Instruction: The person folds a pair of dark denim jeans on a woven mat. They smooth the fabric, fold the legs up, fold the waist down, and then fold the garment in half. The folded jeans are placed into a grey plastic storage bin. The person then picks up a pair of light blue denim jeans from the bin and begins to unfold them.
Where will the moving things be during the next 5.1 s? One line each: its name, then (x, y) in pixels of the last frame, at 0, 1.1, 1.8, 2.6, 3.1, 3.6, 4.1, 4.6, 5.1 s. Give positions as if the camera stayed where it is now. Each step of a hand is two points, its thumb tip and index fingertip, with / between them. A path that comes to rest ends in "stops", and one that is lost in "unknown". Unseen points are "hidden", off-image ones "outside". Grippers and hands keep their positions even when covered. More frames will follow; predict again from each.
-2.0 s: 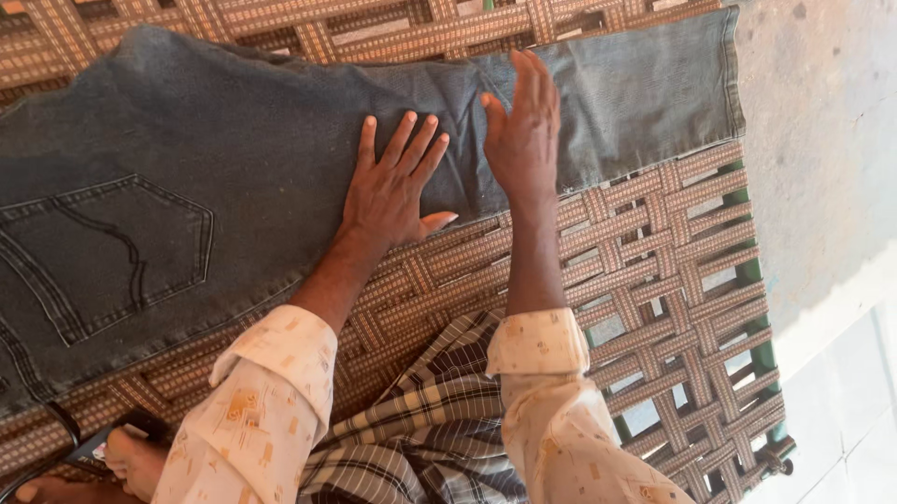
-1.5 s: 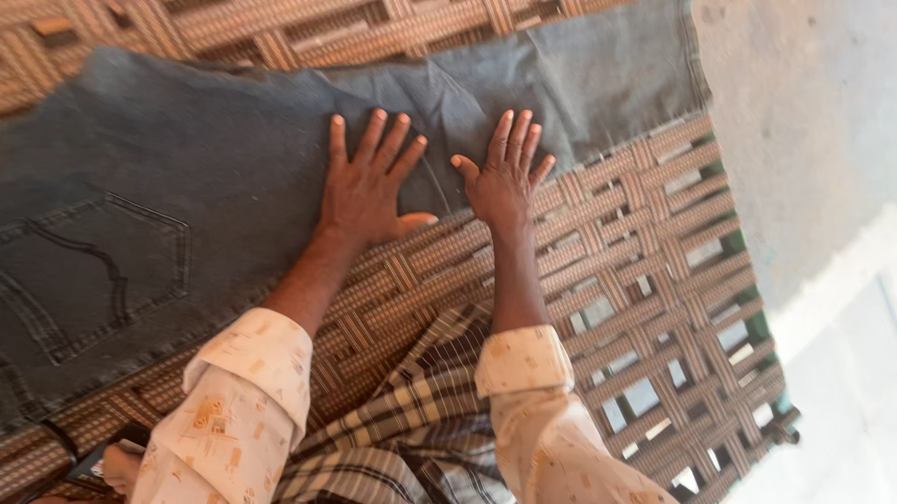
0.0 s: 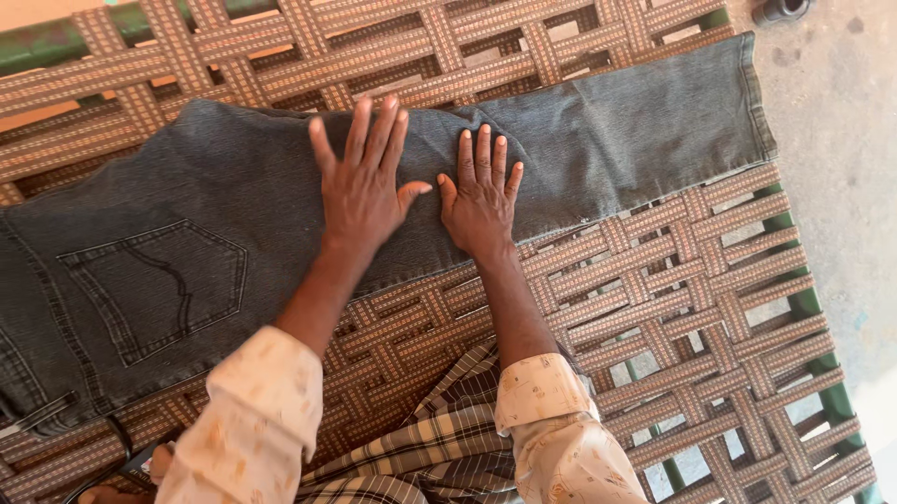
dark denim jeans: (322, 210) (320, 217) (348, 211) (349, 210) (329, 207) (325, 210) stops
left hand: (431, 189)/(400, 113) (325, 125)/(306, 117) (478, 193)/(464, 149) (494, 225)/(489, 166) (488, 227)/(479, 165) (484, 240)/(476, 174) (483, 230)/(444, 154) (476, 224)/(423, 152) (472, 223)/(426, 152)
right hand: (441, 176)/(468, 133) (439, 178)/(468, 136) (497, 186)/(502, 136) (511, 142)/(539, 89) (546, 98)/(541, 78) (562, 61)/(549, 73) (545, 70)/(552, 82) (555, 64)/(559, 79) (543, 84)/(546, 80)

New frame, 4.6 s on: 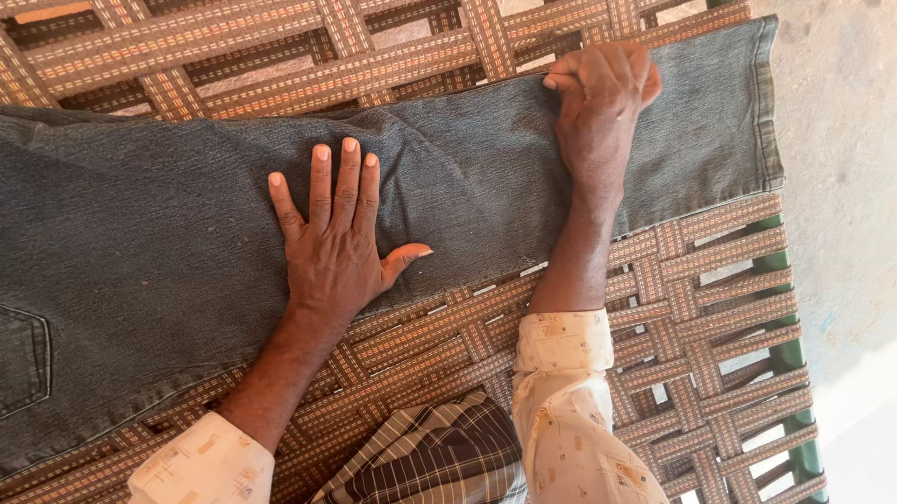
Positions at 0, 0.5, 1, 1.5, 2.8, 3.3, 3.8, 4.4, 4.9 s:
dark denim jeans: (231, 241) (227, 242) (231, 241) (233, 245) (230, 246) (228, 245) (228, 245) (225, 252) (218, 253)
left hand: (430, 256)/(368, 159) (426, 252)/(371, 161) (430, 248)/(355, 157) (430, 247)/(353, 159) (432, 248)/(362, 162) (431, 249)/(386, 168) (434, 247)/(356, 162) stops
right hand: (553, 55)/(556, 76) (533, 83)/(538, 79) (550, 55)/(554, 74) (450, 126)/(465, 109) (472, 104)/(485, 98) (482, 91)/(487, 95) (497, 91)/(503, 92) (424, 134)/(436, 122) (427, 86)/(441, 103)

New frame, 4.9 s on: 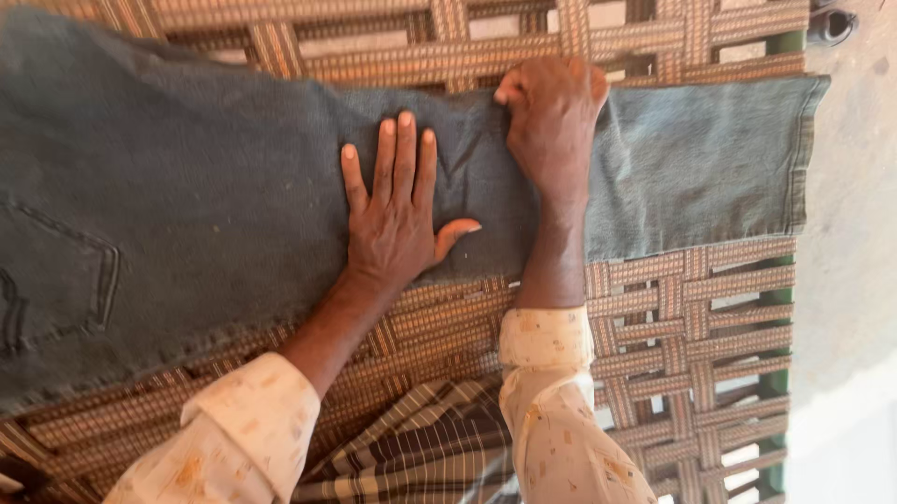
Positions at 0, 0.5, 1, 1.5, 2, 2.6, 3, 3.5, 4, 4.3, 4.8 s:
left hand: (478, 224)/(421, 135) (468, 127)/(434, 98) (445, 147)/(393, 105) (417, 102)/(402, 90) (428, 133)/(408, 127) (388, 107)/(385, 121) (393, 105)/(388, 118) (409, 97)/(400, 90) (408, 117)/(379, 89) (378, 96)/(345, 85) (334, 83)/(317, 86)
right hand: (504, 72)/(512, 91) (505, 79)/(518, 97) (499, 83)/(517, 96) (495, 86)/(511, 94) (439, 109)/(438, 95) (447, 100)/(451, 100) (444, 99)/(448, 98) (446, 98)/(439, 77) (445, 98)/(458, 98) (441, 95)/(456, 97) (440, 94)/(464, 102)

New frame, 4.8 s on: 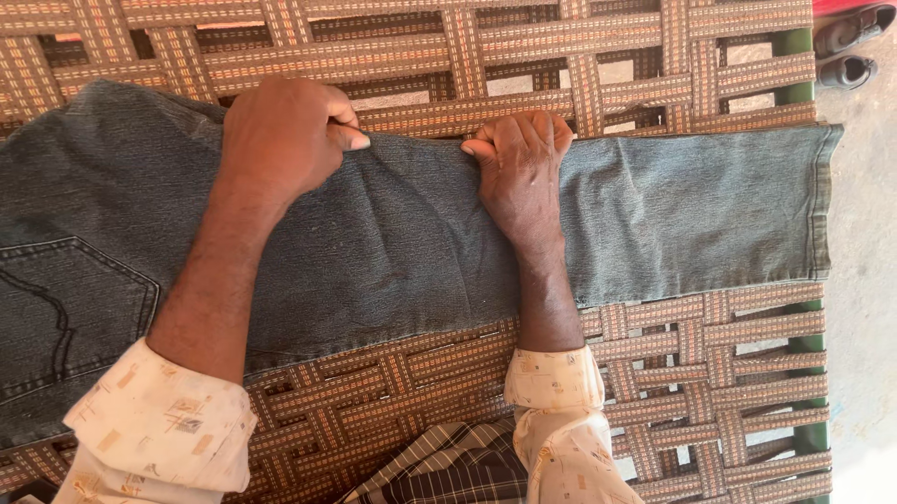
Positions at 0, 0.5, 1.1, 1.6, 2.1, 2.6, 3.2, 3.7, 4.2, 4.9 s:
dark denim jeans: (308, 241) (308, 241) (312, 242) (322, 238) (340, 231) (343, 248) (347, 250) (346, 255) (337, 249) (342, 246)
left hand: (366, 134)/(350, 137) (389, 150)/(353, 142) (394, 215)/(307, 140) (465, 267)/(404, 190) (473, 256)/(417, 182) (473, 261)/(411, 193) (479, 261)/(430, 197) (468, 263)/(433, 201) stops
right hand: (462, 142)/(484, 147) (457, 163)/(481, 155) (478, 137)/(504, 147) (491, 128)/(516, 136) (527, 140)/(583, 66) (651, 205)/(701, 144) (619, 189)/(709, 195) (696, 263)/(758, 267) (644, 211)/(685, 182) (717, 219)/(773, 254)

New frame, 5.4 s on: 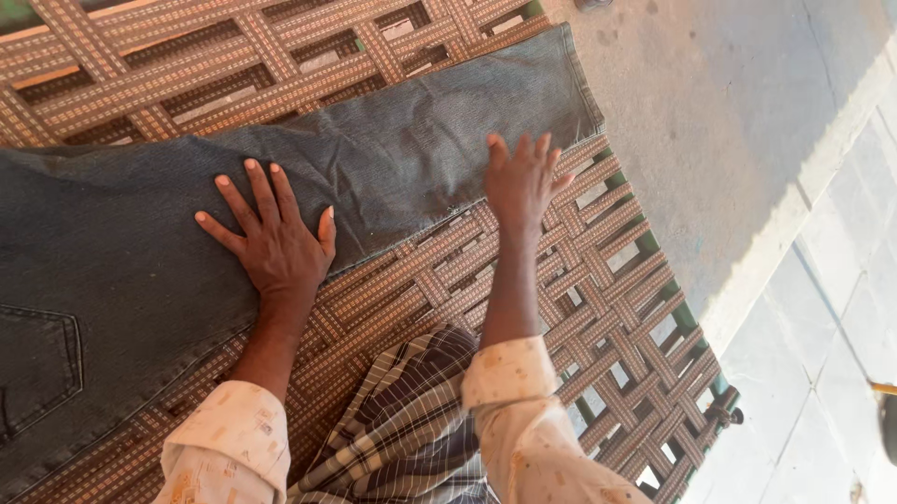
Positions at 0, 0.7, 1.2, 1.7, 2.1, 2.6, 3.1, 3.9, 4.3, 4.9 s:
dark denim jeans: (217, 241) (211, 214) (227, 230) (205, 230) (196, 234) (202, 224) (226, 232) (238, 248) (253, 229) (254, 224)
left hand: (328, 209)/(270, 169) (348, 183)/(284, 128) (499, 90)/(494, 29) (439, 106)/(394, 51) (417, 125)/(354, 69) (390, 133)/(320, 83) (455, 201)/(436, 148) (432, 239)/(391, 183) (408, 244)/(408, 212) (374, 267)/(376, 249)
right hand: (494, 142)/(518, 148) (517, 34)/(538, 3) (509, 37)/(513, 4) (495, 37)/(523, 1) (492, 42)/(525, 8) (473, 47)/(502, 9) (538, 76)/(589, 47) (458, 74)/(490, 30) (457, 134)/(491, 105) (425, 140)/(455, 105)

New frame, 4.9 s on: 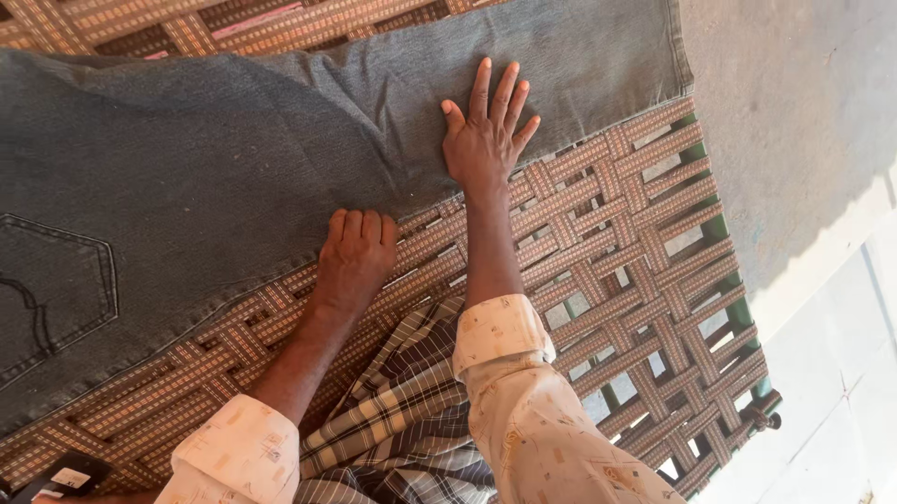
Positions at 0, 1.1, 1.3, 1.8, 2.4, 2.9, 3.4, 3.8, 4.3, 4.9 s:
dark denim jeans: (245, 175) (241, 172) (232, 173) (219, 178) stops
left hand: (374, 236)/(378, 217) (331, 182)/(280, 170) (320, 158)/(272, 150) (283, 147)/(251, 161) (287, 144)/(255, 158) (282, 126)/(228, 126) (260, 121)/(241, 138) (320, 172)/(275, 167) (318, 272)/(330, 235) (340, 234)/(353, 199)
right hand: (447, 98)/(487, 59) (438, 112)/(485, 69) (417, 129)/(457, 88) unknown

